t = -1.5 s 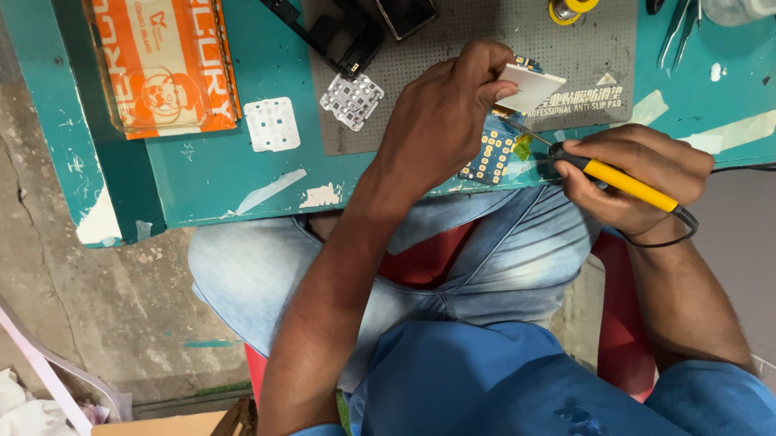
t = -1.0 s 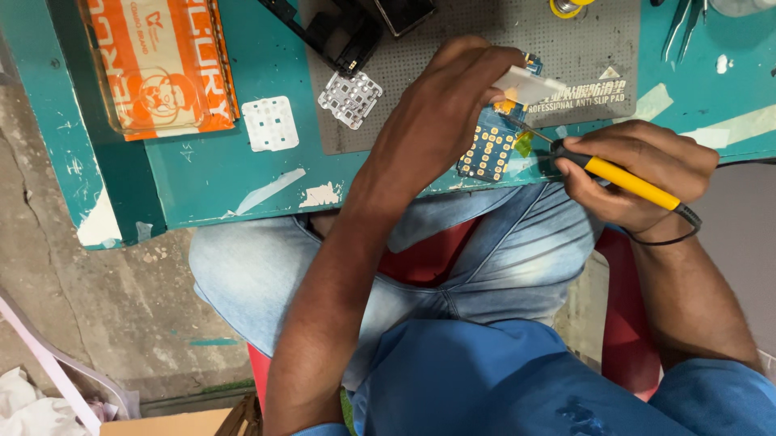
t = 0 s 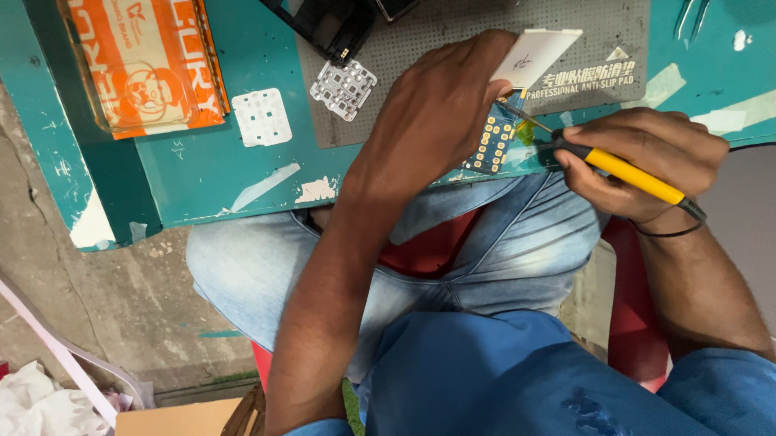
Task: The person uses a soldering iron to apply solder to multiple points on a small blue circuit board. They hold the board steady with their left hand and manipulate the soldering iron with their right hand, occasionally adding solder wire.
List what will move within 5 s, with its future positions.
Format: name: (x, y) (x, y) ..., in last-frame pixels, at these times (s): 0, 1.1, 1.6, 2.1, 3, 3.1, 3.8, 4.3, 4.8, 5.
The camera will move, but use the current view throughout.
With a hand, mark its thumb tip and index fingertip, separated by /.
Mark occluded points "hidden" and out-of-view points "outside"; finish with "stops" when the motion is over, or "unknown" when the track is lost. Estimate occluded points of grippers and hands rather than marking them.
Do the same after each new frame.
yellow soldering iron: (610, 163) (609, 166) (614, 166) (613, 166) (618, 166) (619, 167) (668, 162) (668, 164) (679, 158) (679, 157)
white-backed LCD screen with orange ribbon: (533, 58) (534, 56) (533, 55) (534, 57) (532, 55) (531, 50) (461, 42) (490, 55) (488, 145) (480, 163)
left hand: (509, 80)/(507, 49) (512, 86)/(498, 56) (511, 84)/(500, 53) (511, 86)/(500, 56) (506, 84)/(498, 47) (505, 83)/(500, 26) (459, 75)/(428, 77) (476, 71)/(463, 41) (456, 137)/(475, 134) (460, 154)/(472, 155)
right hand: (557, 143)/(571, 126) (556, 146)/(572, 129) (562, 145)/(576, 129) (561, 147)/(576, 130) (567, 146)/(583, 132) (568, 148)/(582, 134) (622, 152)/(638, 143) (622, 154)/(641, 134) (646, 157)/(658, 130) (646, 161)/(660, 132)

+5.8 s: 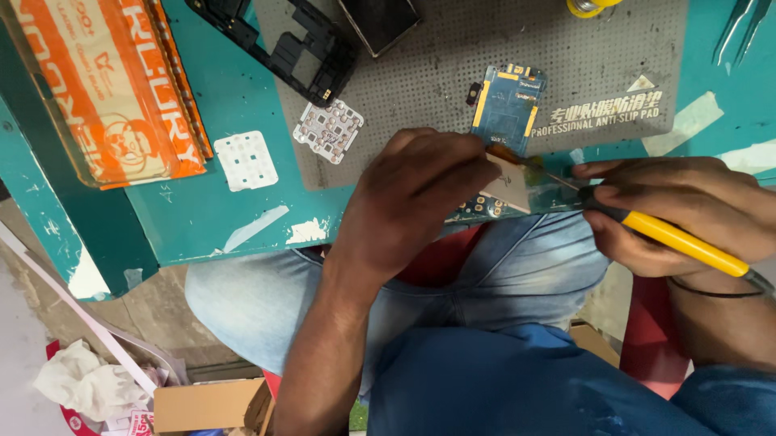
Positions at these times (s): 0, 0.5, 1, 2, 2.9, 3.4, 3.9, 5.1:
yellow soldering iron: (643, 224) (623, 216) (624, 216) (612, 222) (617, 225) (611, 231) (609, 229) (604, 235)
left hand: (474, 199)/(487, 168) (460, 205)/(481, 171) (462, 194)/(474, 181) (462, 187)/(474, 180) (465, 193)/(474, 181) (472, 191)/(480, 175) (479, 195)/(486, 171) (484, 194)/(488, 167)
right hand: (584, 207)/(609, 192) (568, 196)/(589, 181) (564, 205)/(582, 184) (565, 217)/(571, 190) (571, 221)/(581, 197) (571, 228)/(579, 204) (561, 225)/(568, 201) (562, 229)/(567, 205)

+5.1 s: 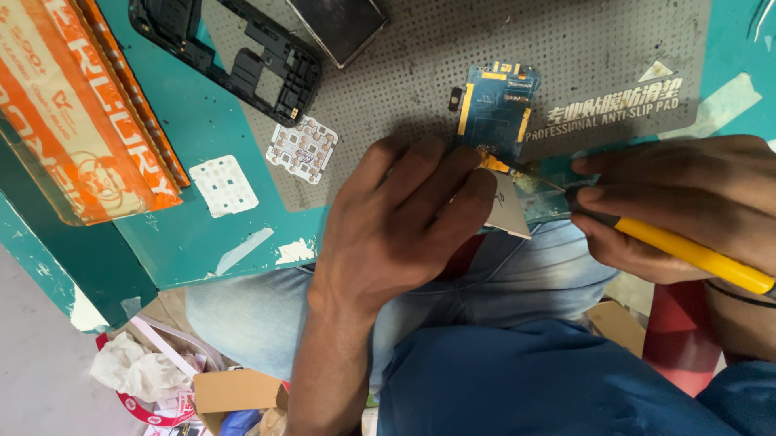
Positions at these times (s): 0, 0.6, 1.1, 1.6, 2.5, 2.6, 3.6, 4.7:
yellow soldering iron: (637, 231) (637, 231) (632, 228) (622, 231) (619, 231) (620, 230) (633, 232) (639, 230)
left hand: (480, 202)/(481, 178) (474, 200)/(480, 172) (466, 194)/(476, 168) (459, 198)/(477, 169) (462, 196)/(477, 170) (462, 197)/(477, 171) (477, 189)/(475, 172) (477, 188)/(478, 168)
right hand: (586, 220)/(593, 196) (593, 226)/(589, 196) (574, 213)/(579, 190) (571, 215)/(578, 193) (565, 224)/(571, 195) (568, 220)/(575, 193) (581, 222)/(589, 200) (581, 221)/(586, 197)

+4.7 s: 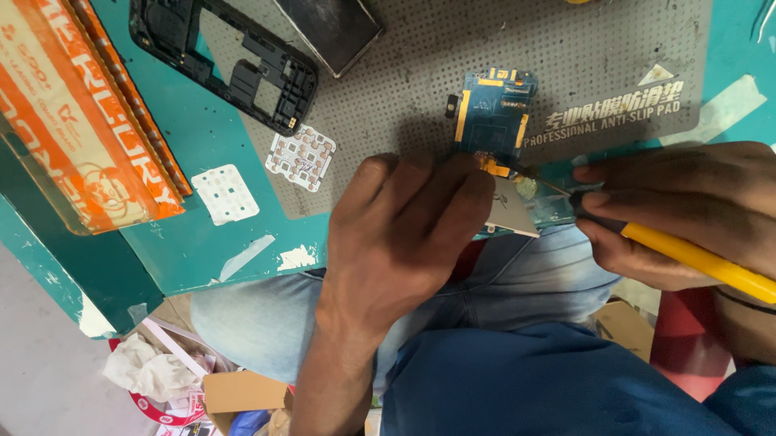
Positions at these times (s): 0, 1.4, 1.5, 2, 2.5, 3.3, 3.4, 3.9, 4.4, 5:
yellow soldering iron: (644, 236) (629, 240) (629, 239) (622, 240) (623, 241) (639, 240) (640, 240) (637, 239) (629, 240) (638, 238)
right hand: (585, 225)/(589, 202) (578, 230)/(582, 204) (568, 226)/(576, 202) (569, 227)/(570, 204) (567, 228)/(571, 203) (575, 224)/(584, 207) (579, 224)/(587, 208) (582, 217)/(596, 205) (580, 224)/(586, 206) (598, 225)/(601, 213)

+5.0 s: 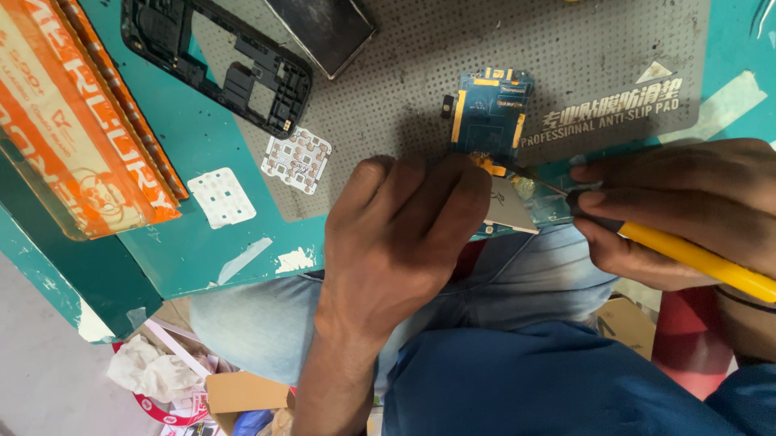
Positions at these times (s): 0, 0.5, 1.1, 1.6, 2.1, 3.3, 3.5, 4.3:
yellow soldering iron: (641, 235) (644, 236) (726, 163) (721, 150) (730, 152) (734, 144) (733, 141) (772, 131)
left hand: (471, 201)/(473, 175) (471, 202)/(470, 179) (468, 206)/(472, 186) stops
right hand: (600, 222)/(603, 210) (601, 204)/(623, 188) (672, 142)/(713, 123) (672, 135)/(710, 114) (676, 146)/(719, 120) (682, 147)/(711, 115) (681, 147)/(712, 110) (697, 125)/(731, 87)

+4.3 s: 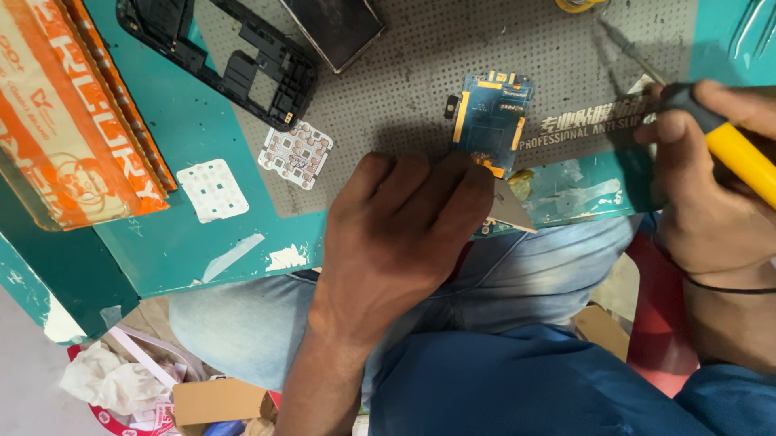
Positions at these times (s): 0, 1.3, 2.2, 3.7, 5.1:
yellow soldering iron: (731, 145) (635, 239) (634, 239) (621, 242) (615, 248)
right hand: (668, 138)/(696, 105) (576, 223)/(588, 206) (578, 220)/(587, 205) (570, 224)/(577, 218) (559, 231)/(563, 230)

